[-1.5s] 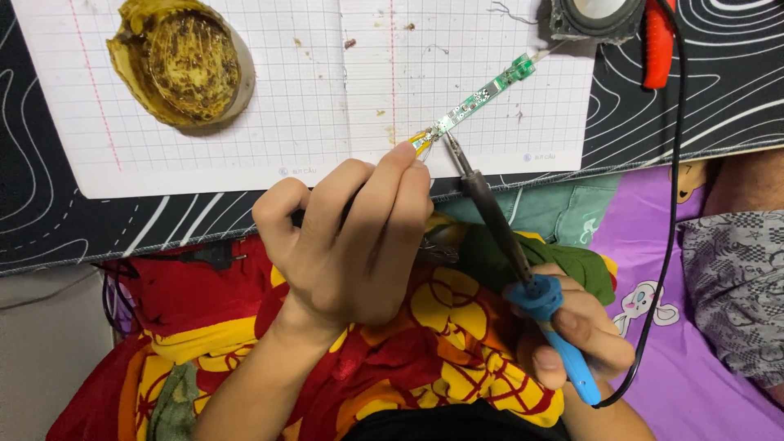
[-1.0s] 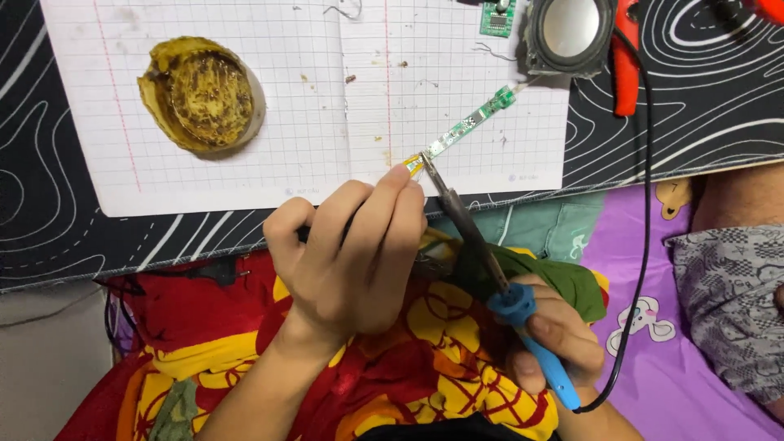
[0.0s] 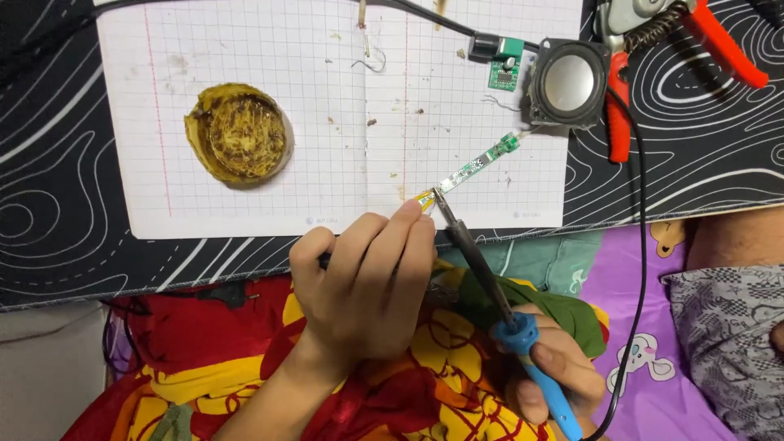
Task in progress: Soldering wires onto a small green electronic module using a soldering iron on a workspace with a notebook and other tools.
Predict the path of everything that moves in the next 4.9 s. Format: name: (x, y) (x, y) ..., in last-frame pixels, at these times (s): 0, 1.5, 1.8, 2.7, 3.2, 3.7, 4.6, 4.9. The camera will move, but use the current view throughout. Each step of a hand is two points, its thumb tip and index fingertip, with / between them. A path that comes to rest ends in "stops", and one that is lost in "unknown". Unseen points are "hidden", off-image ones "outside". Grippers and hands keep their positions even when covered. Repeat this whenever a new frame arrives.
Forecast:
right hand: (529, 390)/(544, 358) (529, 391)/(547, 358) (526, 389)/(544, 356) (536, 402)/(552, 362) (523, 385)/(535, 351) (519, 382)/(529, 348) (512, 387)/(532, 359) (533, 391)/(555, 361)

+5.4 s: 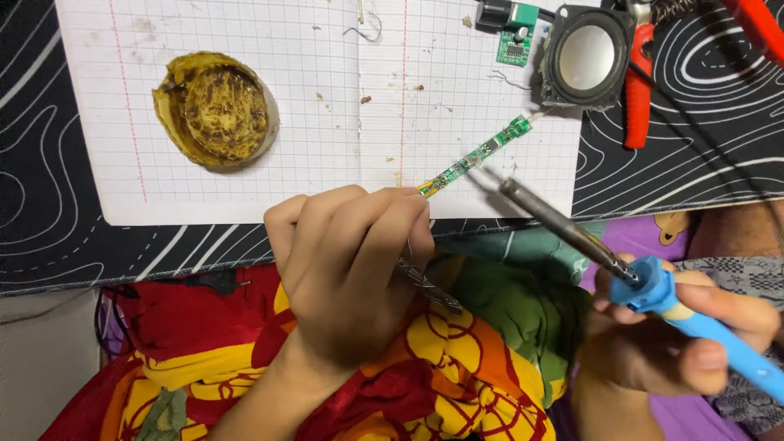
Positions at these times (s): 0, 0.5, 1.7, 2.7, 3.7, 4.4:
blue-handled soldering iron: (628, 276) (624, 286) (607, 299) (595, 309) (601, 319) (592, 312)
bundle of silver solder wire: (419, 281) (430, 279) (439, 274) (449, 280) stops
left hand: (433, 218)/(429, 206) (431, 215)/(431, 207) (434, 213)/(439, 205) (427, 202)/(431, 198) (428, 205)/(429, 203) (431, 209)/(432, 201)
right hand: (717, 355)/(703, 304) (731, 362)/(692, 304) (705, 378)/(682, 324) (678, 394)/(647, 336) (674, 409)/(657, 354) (668, 386)/(648, 343)

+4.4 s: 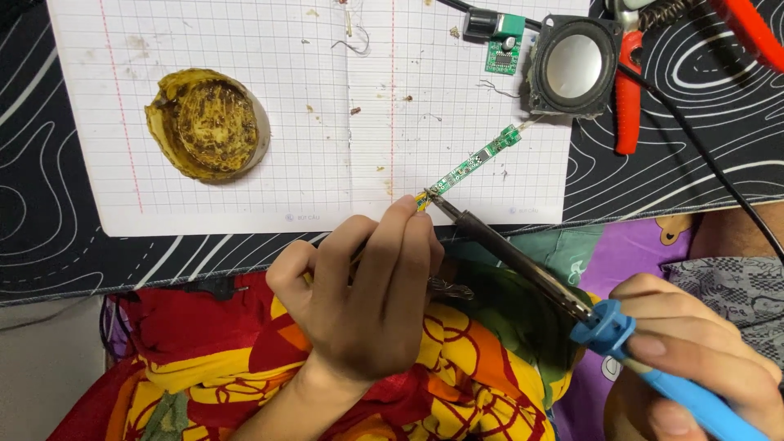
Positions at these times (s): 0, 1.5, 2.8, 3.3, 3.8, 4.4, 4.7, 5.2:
blue-handled soldering iron: (589, 317) (623, 229) outside outside outside outside stops
narrow green circuit board with yellow wires: (470, 164) (477, 171) (491, 180) (554, 181) stops
bundle of silver solder wire: (443, 288) (443, 288) (433, 332) (181, 356) outside stops
left hand: (425, 216)/(425, 209) (430, 228)/(432, 224) (444, 251)/(442, 235) (210, 188)/(181, 188) outside (519, 376)/(510, 365) (544, 338)/(525, 340) (537, 331)/(517, 326)
right hand: (665, 393)/(645, 349) (720, 267)/(680, 220) outside unknown

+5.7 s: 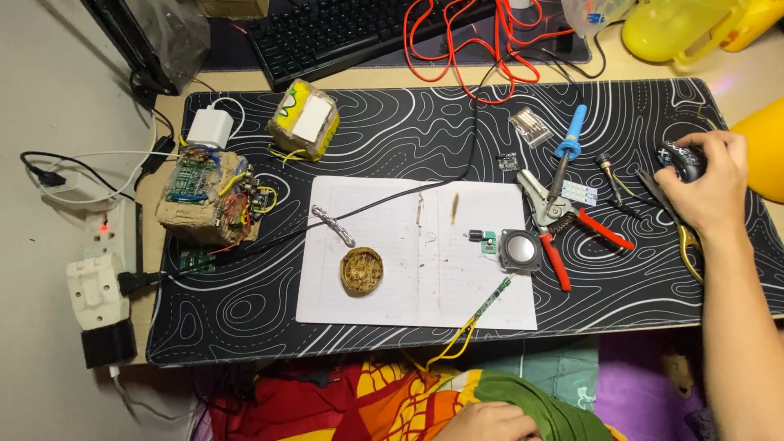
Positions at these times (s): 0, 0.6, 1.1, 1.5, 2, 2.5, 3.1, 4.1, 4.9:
left hand: outside/(526, 434) outside/(527, 433) (527, 436)/(527, 439) (527, 436)/(527, 440) (527, 437)/(530, 440) outside outside (445, 255)/(447, 249) (465, 274)/(464, 273)
right hand: (669, 172)/(683, 147) (668, 157)/(685, 136) (671, 159)/(688, 130) (673, 160)/(689, 131) (673, 163)/(688, 134) (676, 165)/(692, 136) (686, 166)/(707, 138) stops

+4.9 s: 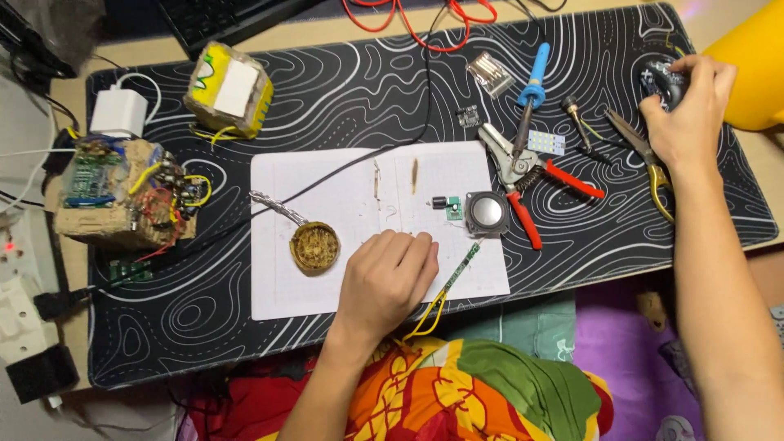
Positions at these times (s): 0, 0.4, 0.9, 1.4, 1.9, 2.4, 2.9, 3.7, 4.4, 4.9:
blue-handled soldering iron: (529, 104) (529, 104) (503, 110) (464, 135) stops
narrow green circuit board with yellow wires: (459, 269) (459, 269) (455, 281) (414, 279) (387, 256) (393, 252) (395, 252) (399, 249) (380, 246) (396, 240)
black computer mouse: (663, 85) (662, 82) (659, 95) (657, 107) (654, 120) stops
left hand: (428, 242)/(427, 242) (442, 273)/(432, 274) (444, 330)/(412, 313) (384, 316)/(379, 315) (367, 288)/(362, 285) (387, 294)/(377, 281) (385, 297)/(378, 288) (389, 302)/(383, 293) (387, 302)/(379, 280) (392, 304)/(383, 292)
right hand: (659, 99)/(678, 67) (661, 86)/(679, 60) (527, 76)/(532, 99) (526, 108)/(543, 113) (411, 252)/(384, 228) (408, 244)/(394, 236) (407, 245)/(394, 235) (576, 218)/(576, 203) (611, 115)/(616, 93) outside/(231, 435)

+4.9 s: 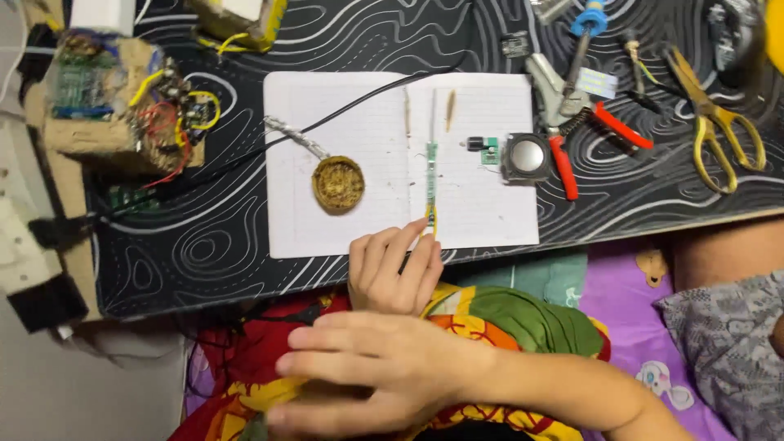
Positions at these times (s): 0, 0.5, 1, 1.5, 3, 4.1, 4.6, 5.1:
narrow green circuit board with yellow wires: (431, 181) (438, 191) (439, 193) (438, 190) (438, 192) (415, 175) (423, 185) (423, 185)
left hand: (427, 250)/(419, 237) (442, 256)/(441, 242) (444, 252)/(443, 240) (442, 250)/(440, 239) (447, 251)/(436, 240) (430, 240)/(416, 231) (281, 329)/(280, 322) (301, 293)/(299, 292)
right hand: (305, 402)/(285, 384) (742, 205)/outside outside outside (563, 201)/(584, 164) (453, 297)/(453, 296) (416, 295)/(407, 294) (451, 269)/(443, 255)

